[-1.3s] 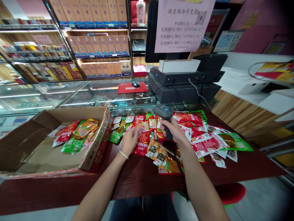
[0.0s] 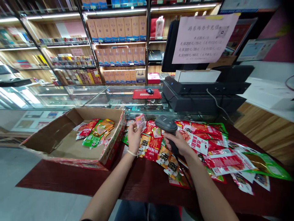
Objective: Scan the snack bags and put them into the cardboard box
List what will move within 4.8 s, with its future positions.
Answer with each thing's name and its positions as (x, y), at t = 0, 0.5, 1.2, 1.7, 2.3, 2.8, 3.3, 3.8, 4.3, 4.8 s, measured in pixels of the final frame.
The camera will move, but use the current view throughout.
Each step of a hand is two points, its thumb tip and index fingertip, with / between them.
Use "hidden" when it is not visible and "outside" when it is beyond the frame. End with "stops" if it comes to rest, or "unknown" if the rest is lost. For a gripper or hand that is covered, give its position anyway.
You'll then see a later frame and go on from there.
black handheld barcode scanner: (168, 128) (166, 131) (167, 129) (175, 125) (173, 124) (169, 127) (160, 133) (163, 131) (166, 129) (162, 131)
left hand: (142, 126)/(140, 123) (92, 115)/(93, 110) (111, 122)/(114, 119) (142, 120)/(143, 119) (144, 124)/(142, 122) (139, 127)/(139, 125) (139, 129)/(139, 126) (139, 128)/(139, 126) (136, 128)/(135, 125) (98, 123)/(101, 121)
right hand: (163, 133)/(167, 136) (162, 136)/(165, 141) (162, 134)/(165, 138) (170, 128)/(171, 132) (169, 129)/(171, 135) (165, 130)/(167, 133) (156, 139)/(157, 136) (158, 135)/(162, 137) (161, 133)/(164, 136) (157, 135)/(161, 139)

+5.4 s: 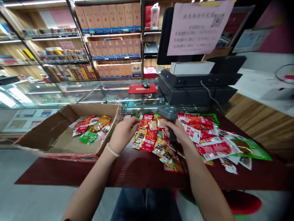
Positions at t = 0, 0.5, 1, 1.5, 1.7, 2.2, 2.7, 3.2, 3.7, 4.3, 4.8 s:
black handheld barcode scanner: (169, 118) (196, 112) (211, 114) (199, 112) (186, 112) (161, 120) (162, 121) (166, 119) (163, 120) (174, 116) (206, 112)
long white and red snack bag: (190, 133) (190, 133) (194, 129) (155, 120) (145, 120) (132, 116) (131, 116) (130, 99) (103, 130) stops
left hand: (139, 125)/(141, 124) (170, 127)/(172, 124) (183, 134)/(182, 129) (147, 117)/(148, 121) (142, 121)/(142, 120) (138, 119)/(135, 117) (137, 119)/(135, 118) (120, 110)/(121, 107) (98, 117)/(100, 115) (147, 122)/(149, 119) (176, 135)/(178, 126)
right hand: (164, 122)/(167, 126) (191, 115)/(192, 118) (206, 115)/(208, 118) (194, 113)/(194, 117) (180, 115)/(182, 121) (158, 126)/(160, 123) (158, 126)/(162, 128) (161, 123)/(164, 128) (159, 124)/(163, 128) (169, 120)/(172, 124) (199, 114)/(199, 116)

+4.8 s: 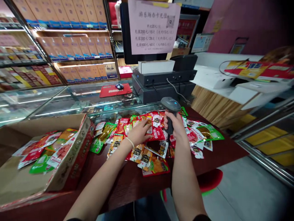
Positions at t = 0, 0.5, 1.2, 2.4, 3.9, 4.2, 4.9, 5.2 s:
black handheld barcode scanner: (170, 110) (168, 110) (166, 110) (129, 127) (134, 123) (143, 119) (171, 110) (169, 110)
small red and orange snack packet: (147, 125) (146, 126) (145, 127) (108, 123) hidden hidden hidden hidden
glossy red snack bag: (156, 134) (156, 134) (156, 134) (156, 134) (156, 134) (156, 134) (156, 134) (154, 149)
left hand: (151, 135)/(152, 126) (147, 133)/(147, 130) (149, 133)/(142, 126) (107, 129)/(106, 128) (42, 131)/(45, 127) (88, 128)/(92, 124) (146, 131)/(147, 122) (146, 131)/(149, 124)
right hand: (165, 112)/(167, 114) (164, 112)/(165, 114) (161, 113)/(162, 113) (125, 134)/(131, 137) (129, 129)/(133, 131) (138, 123)/(142, 125) (166, 112)/(168, 114) (164, 112)/(166, 114)

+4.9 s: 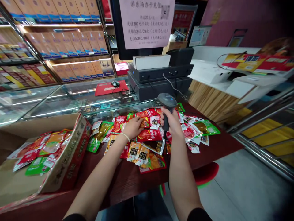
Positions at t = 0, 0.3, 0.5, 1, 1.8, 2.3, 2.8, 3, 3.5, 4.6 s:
black handheld barcode scanner: (166, 106) (164, 106) (161, 106) (138, 115) (127, 124) (131, 119) (129, 121) (127, 123) (128, 123) (151, 109)
small red and orange snack packet: (144, 123) (144, 124) (136, 123) (103, 125) (107, 124) (110, 124) (23, 119) (33, 148) stops
glossy red snack bag: (149, 135) (151, 146) stops
left hand: (143, 128)/(143, 119) (143, 128)/(145, 121) (134, 126)/(138, 121) (106, 129)/(103, 123) (106, 129)/(105, 127) (109, 129)/(107, 127) (14, 135)/(15, 128) (8, 137)/outside (31, 135)/(36, 130) (128, 130)/(131, 124)
right hand: (162, 108)/(164, 111) (159, 108)/(162, 110) (155, 109)/(158, 110) (133, 119)/(138, 120) (122, 130)/(131, 134) (127, 125)/(133, 127) (123, 128)/(130, 132) (121, 130)/(127, 132) (122, 128)/(128, 131) (146, 113)/(149, 114)

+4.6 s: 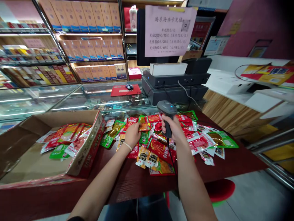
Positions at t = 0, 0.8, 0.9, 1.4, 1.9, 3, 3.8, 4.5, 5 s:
black handheld barcode scanner: (167, 113) (140, 125) (140, 125) (141, 125) (144, 123) (147, 122) (152, 119) (148, 120) (146, 121)
small red and orange snack packet: (143, 126) (120, 125) (120, 124) (121, 125) (116, 114) (53, 147) stops
red snack bag with white lettering: (134, 149) (134, 149) (134, 149) (134, 149) (134, 149) (134, 149) (132, 146) (119, 132) (116, 128)
left hand: (140, 131)/(143, 126) (122, 129)/(120, 125) (122, 129)/(120, 125) (122, 129)/(120, 125) (111, 122)/(111, 119) (85, 128)/(87, 124) (135, 141)/(128, 139) (118, 128)/(119, 123) (115, 127)/(119, 125)
right hand: (162, 116)/(164, 118) (136, 132)/(142, 132) (136, 133)/(143, 135) (137, 131)/(143, 135) (139, 128)/(144, 133) (142, 127)/(146, 131) (147, 122)/(151, 127) (144, 124)/(148, 129) (141, 125)/(146, 130)

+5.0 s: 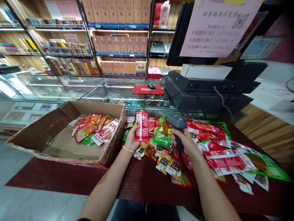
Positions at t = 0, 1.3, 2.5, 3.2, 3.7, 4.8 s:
black handheld barcode scanner: (177, 125) (178, 126) (182, 126) (187, 125) (173, 126) (165, 132)
red snack bag with white lettering: (142, 126) (149, 113) (68, 131) stops
red snack bag with white lettering: (151, 125) (151, 125) (151, 125) (152, 124) (144, 121) (136, 121)
left hand: (141, 126)/(144, 124) (145, 122)/(144, 114) (144, 121)/(144, 118) (153, 130)/(148, 125) (141, 124)/(143, 124) (143, 126)/(138, 123)
right hand: (171, 129)/(175, 135) (173, 131)/(174, 138) (177, 129)/(179, 133) (180, 127)/(183, 133) (169, 131)/(173, 134) (162, 138)/(166, 139)

